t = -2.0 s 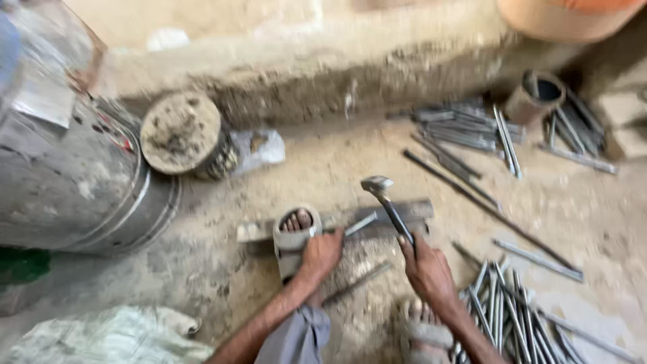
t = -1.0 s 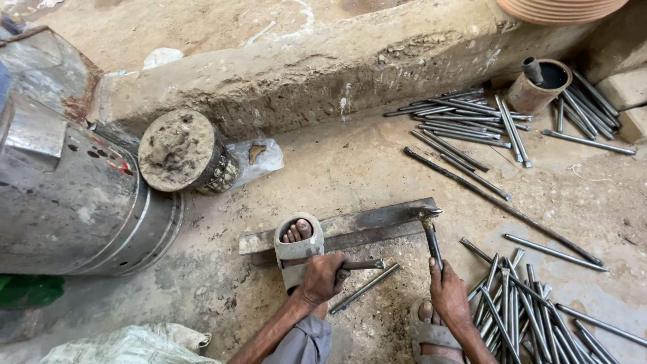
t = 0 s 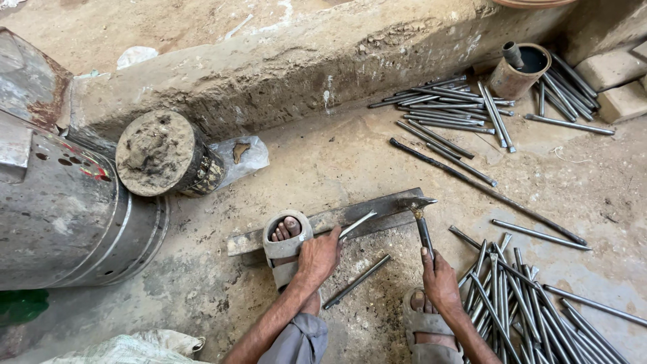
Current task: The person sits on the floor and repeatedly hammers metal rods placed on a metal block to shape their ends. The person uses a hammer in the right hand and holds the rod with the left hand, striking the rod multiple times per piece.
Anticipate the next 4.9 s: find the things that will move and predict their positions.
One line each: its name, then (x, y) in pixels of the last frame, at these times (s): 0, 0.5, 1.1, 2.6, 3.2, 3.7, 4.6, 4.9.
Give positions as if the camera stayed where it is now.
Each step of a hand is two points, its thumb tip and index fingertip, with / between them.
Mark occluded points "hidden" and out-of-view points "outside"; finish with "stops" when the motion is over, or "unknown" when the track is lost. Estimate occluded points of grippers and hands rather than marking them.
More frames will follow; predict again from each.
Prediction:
hammer with dark handle: (424, 232) (401, 232) (432, 211) (404, 224) (416, 207) (410, 217) (405, 221) (407, 227)
steel rod with flattened tip: (352, 226) (350, 228) (352, 226) (355, 224) (355, 222) (354, 223) (354, 222) (355, 252)
left hand: (339, 242)/(336, 230) (341, 239)/(336, 234) (340, 240)/(336, 234) (334, 233)/(336, 224) (338, 236)/(339, 229) (336, 232)/(337, 224) (341, 233)/(339, 228) (343, 252)/(337, 254)
right hand: (426, 252)/(431, 254) (411, 258)/(418, 256) (434, 245)/(431, 247) (418, 245)/(424, 243) (429, 237)/(432, 240) (416, 232)/(424, 236) (414, 242)/(421, 246) (411, 245)/(417, 261)

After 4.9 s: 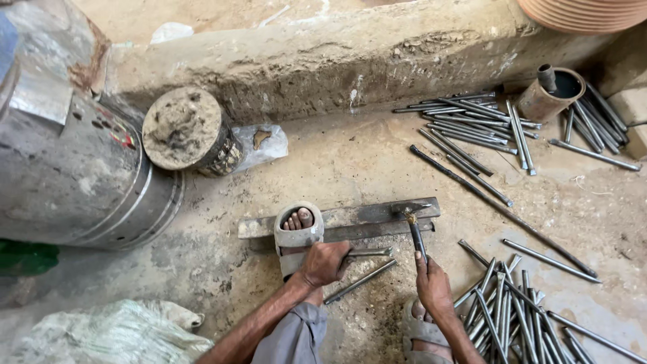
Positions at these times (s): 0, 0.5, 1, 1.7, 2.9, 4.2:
hammer with dark handle: (417, 236) (416, 237) (420, 237) (427, 235) (403, 243) (446, 231)
steel rod with flattened tip: (364, 253) (355, 252) (378, 237) (372, 229) (370, 233) (374, 228)
left hand: (352, 251)/(346, 252) (350, 254)/(345, 254) (369, 246)/(370, 241) (363, 240)/(364, 248) (364, 240)/(360, 234) (365, 241)/(365, 251)
right hand: (419, 254)/(422, 270) (419, 257)/(417, 273) (424, 257)/(418, 274) (437, 263)/(440, 264) (415, 265)/(420, 265) (451, 263)/(449, 269)

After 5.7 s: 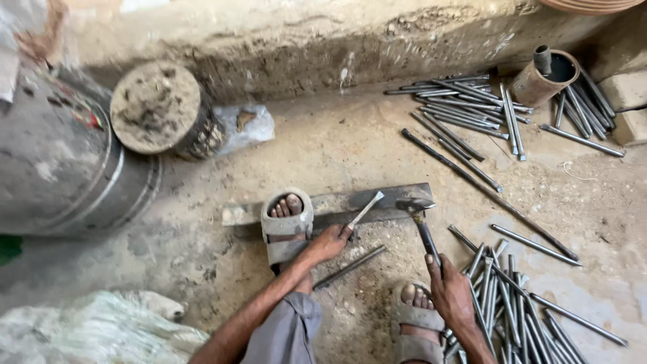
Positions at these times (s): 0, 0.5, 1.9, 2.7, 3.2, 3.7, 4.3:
hammer with dark handle: (425, 234) (425, 257) (403, 258) (407, 265) stops
right hand: (432, 260)/(436, 261) (422, 281)/(432, 283) (409, 277)/(421, 285) (436, 279)/(423, 296) (435, 278)/(423, 298) (432, 278)/(423, 296) (428, 275)/(422, 291)

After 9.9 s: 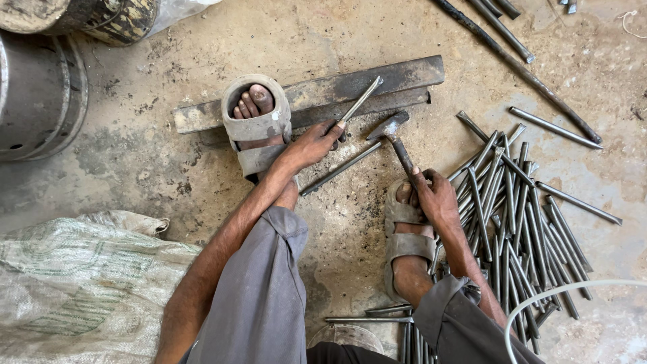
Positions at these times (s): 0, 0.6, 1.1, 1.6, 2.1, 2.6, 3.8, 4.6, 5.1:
left hand: (346, 123)/(344, 138) (346, 124)/(344, 136) (345, 125)/(341, 140) (347, 127)/(342, 133) (345, 131)/(339, 143) (344, 131)/(339, 144) (340, 135)/(328, 129) (342, 134)/(337, 134) (342, 135)/(338, 143)

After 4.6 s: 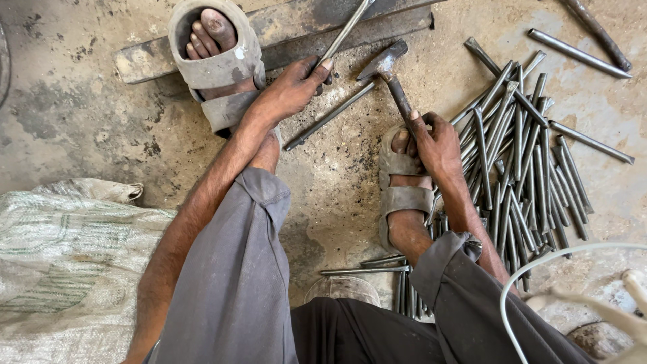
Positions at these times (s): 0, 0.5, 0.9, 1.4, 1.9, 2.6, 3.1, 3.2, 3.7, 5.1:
steel rod with flattened tip: (339, 39) (337, 42) (334, 47) (330, 51) (324, 57) (323, 60) (333, 46) (334, 45) (337, 42) (338, 41)
left hand: (327, 67)/(322, 69) (327, 68)/(323, 79) (327, 68)/(323, 81) (326, 69)/(324, 78) (325, 69)/(324, 70) (324, 71)/(326, 69) (325, 69)/(323, 73) (324, 70)/(323, 77) (322, 63)/(322, 75) (319, 62)/(313, 44)

